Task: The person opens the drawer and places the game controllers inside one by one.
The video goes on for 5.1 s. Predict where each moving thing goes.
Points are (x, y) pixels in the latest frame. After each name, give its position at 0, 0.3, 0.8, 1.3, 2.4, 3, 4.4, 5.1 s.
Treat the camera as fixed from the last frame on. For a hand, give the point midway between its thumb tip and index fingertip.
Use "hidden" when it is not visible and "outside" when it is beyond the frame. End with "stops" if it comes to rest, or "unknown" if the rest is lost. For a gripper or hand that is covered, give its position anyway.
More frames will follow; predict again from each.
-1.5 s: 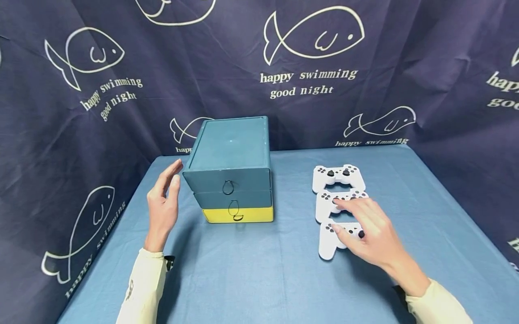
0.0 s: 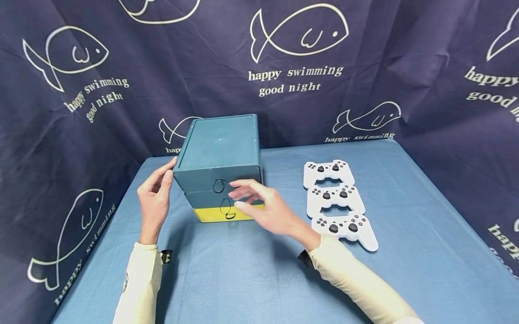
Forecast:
teal plastic drawer: (218, 178) (218, 178) (218, 178) (218, 178) (218, 177) (217, 179) (216, 195) (214, 205)
right hand: (238, 196) (229, 194) (221, 189) (220, 188) (217, 190) (216, 192) (214, 215) (212, 226)

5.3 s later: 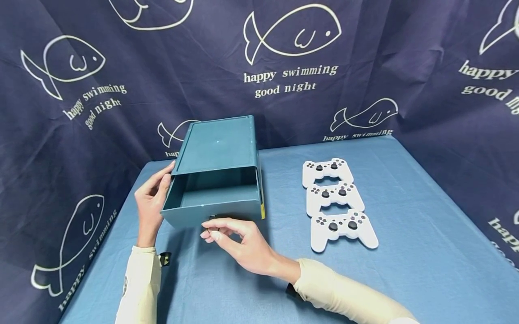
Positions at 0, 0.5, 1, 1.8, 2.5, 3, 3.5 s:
teal plastic drawer: (212, 210) (210, 217) (210, 225) stops
right hand: (211, 232) (210, 242) (209, 251) (209, 257) (239, 264) (304, 210) (349, 158)

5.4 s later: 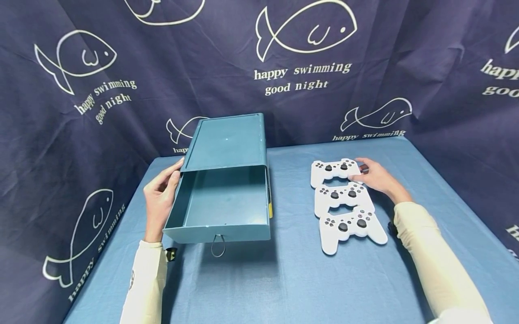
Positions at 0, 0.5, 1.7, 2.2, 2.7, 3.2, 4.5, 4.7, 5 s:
white game controller: (336, 169) (336, 169) (337, 169) (338, 167) (340, 163) (340, 161) (326, 170) (321, 169) (316, 168)
right hand: (358, 168) (357, 168) (356, 169) (358, 169) (363, 166) (362, 164) (352, 172) (348, 171) (342, 169)

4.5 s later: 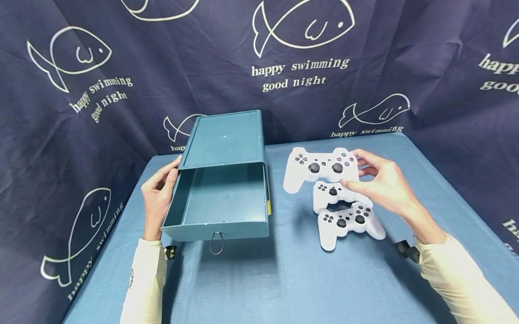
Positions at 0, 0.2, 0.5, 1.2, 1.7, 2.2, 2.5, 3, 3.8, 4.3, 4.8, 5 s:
white game controller: (324, 167) (319, 166) (312, 164) (273, 168) (249, 168) (234, 173) (227, 173) (222, 178) (214, 188) (215, 192) stops
right hand: (350, 168) (346, 167) (340, 165) (302, 170) (281, 169) (264, 173) (259, 173) (254, 179) (243, 187) stops

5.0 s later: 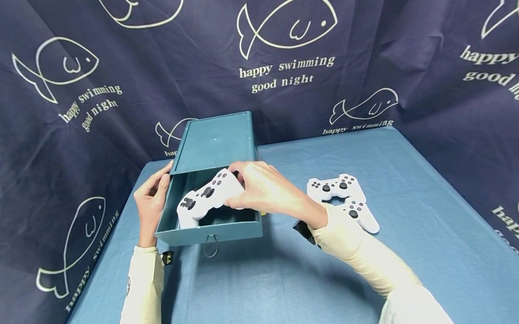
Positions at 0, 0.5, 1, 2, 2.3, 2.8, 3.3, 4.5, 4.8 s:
teal plastic drawer: (210, 229) (210, 229) (210, 229) (210, 229) (210, 229) (210, 229) (209, 230) (210, 212) (211, 203)
right hand: (232, 190) (233, 187) (232, 187) (231, 261) (222, 262) (212, 257) (210, 257) (210, 234) (210, 225)

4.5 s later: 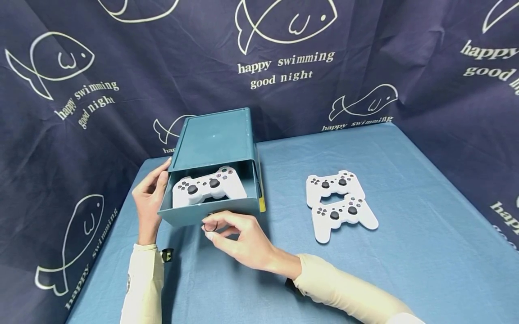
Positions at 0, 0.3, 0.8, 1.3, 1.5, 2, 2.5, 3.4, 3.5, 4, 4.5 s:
teal plastic drawer: (209, 210) (210, 200) (212, 190) (213, 184) (212, 181) (213, 176) stops
right hand: (209, 231) (210, 222) (211, 208) (211, 200) (211, 197) (212, 192) (212, 190) (218, 193) (221, 193) (231, 202) (232, 208)

